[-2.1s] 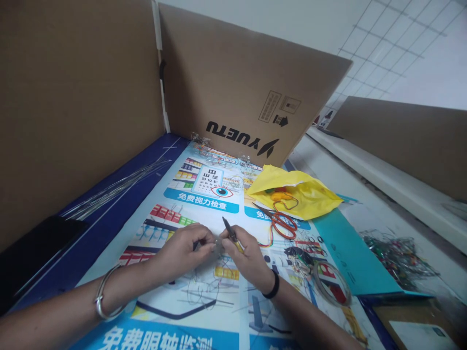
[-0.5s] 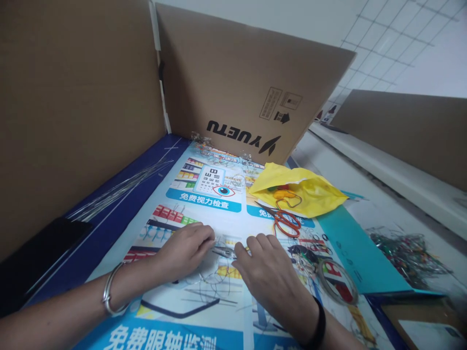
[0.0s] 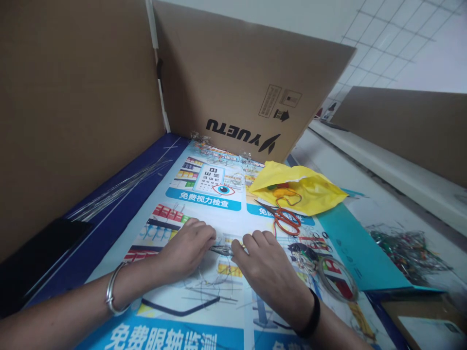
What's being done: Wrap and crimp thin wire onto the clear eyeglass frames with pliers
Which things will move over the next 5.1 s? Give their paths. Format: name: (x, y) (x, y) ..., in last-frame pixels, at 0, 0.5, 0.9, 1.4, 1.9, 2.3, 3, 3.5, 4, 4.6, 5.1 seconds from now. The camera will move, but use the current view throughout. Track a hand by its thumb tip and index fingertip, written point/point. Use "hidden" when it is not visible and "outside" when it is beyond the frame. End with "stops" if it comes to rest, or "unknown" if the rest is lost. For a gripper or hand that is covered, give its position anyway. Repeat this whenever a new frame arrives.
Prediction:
yellow-handled pliers: (228, 252) (230, 252) (230, 252) (229, 253) (231, 255) (231, 255) (229, 258) (236, 258) (249, 236) (256, 234) (263, 233)
thin wire eyeglass frame: (212, 267) (214, 267) (213, 266) (212, 267) (213, 268) (214, 268) (211, 269) (216, 268) (217, 256) (224, 253) (226, 257)
left hand: (212, 239)/(211, 248) (211, 240)/(210, 250) (212, 239)/(213, 249) (213, 240)/(213, 248) (213, 240)/(213, 248) (217, 240)/(214, 246) (215, 240)/(212, 249) (215, 242)/(213, 250) (215, 239)/(214, 246) (216, 240)/(218, 246) (220, 254)/(220, 247)
right hand: (239, 254)/(236, 246) (241, 257)/(239, 251) (243, 258)/(239, 254) (242, 259)/(238, 253) (245, 263)/(240, 256) (244, 264)/(241, 257) (242, 266)/(239, 262) (239, 266)/(243, 260) (245, 243)/(249, 238) (227, 243)/(224, 235) (230, 239)/(228, 242)

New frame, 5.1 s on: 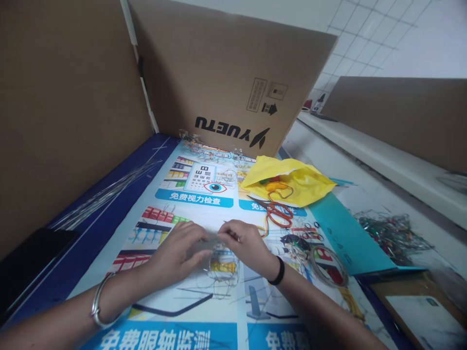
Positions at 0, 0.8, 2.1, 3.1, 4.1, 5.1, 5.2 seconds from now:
thin wire eyeglass frame: (217, 255) (217, 253) (215, 259) (212, 262) (212, 268) (205, 272) (204, 273)
left hand: (210, 251)/(210, 245) (203, 249)/(211, 252) (203, 251)/(205, 254) (205, 251)/(206, 254) (207, 255)/(208, 259) stops
right hand: (221, 236)/(219, 239) (223, 237)/(223, 241) (220, 243)/(221, 247) (221, 243)/(219, 247) (216, 252)/(210, 260) stops

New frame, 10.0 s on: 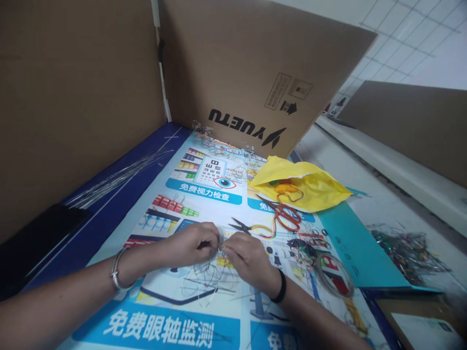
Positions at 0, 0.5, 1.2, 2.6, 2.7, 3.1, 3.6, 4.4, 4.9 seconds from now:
yellow-handled pliers: (249, 228) (249, 228) (249, 228) (249, 228) (249, 228) (247, 230) (250, 230) (241, 246) (237, 248)
right hand: (226, 249)/(220, 253) (226, 246)/(221, 248) (226, 257)/(223, 256) (228, 255)/(225, 253) (228, 254)/(225, 252) (244, 242)/(243, 234) (257, 243)/(254, 234) (244, 253)/(246, 247) (241, 253)/(243, 247)

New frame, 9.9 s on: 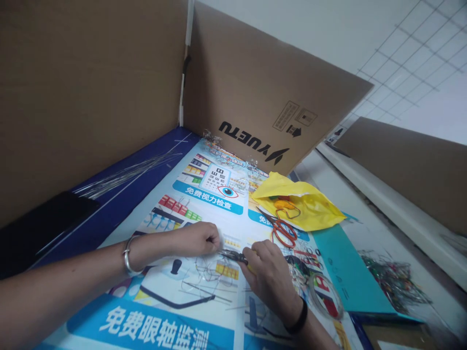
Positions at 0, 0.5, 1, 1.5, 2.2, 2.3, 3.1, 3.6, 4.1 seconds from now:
thin wire eyeglass frame: (209, 265) (208, 265) (208, 266) (207, 269) stops
right hand: (241, 261)/(246, 261) (238, 262)/(240, 261) (236, 266)/(238, 263) (240, 264)/(244, 262) (240, 265)/(244, 260) (242, 264)/(246, 259) (239, 265)/(242, 262) (243, 262)/(242, 262) (238, 267)/(242, 270)

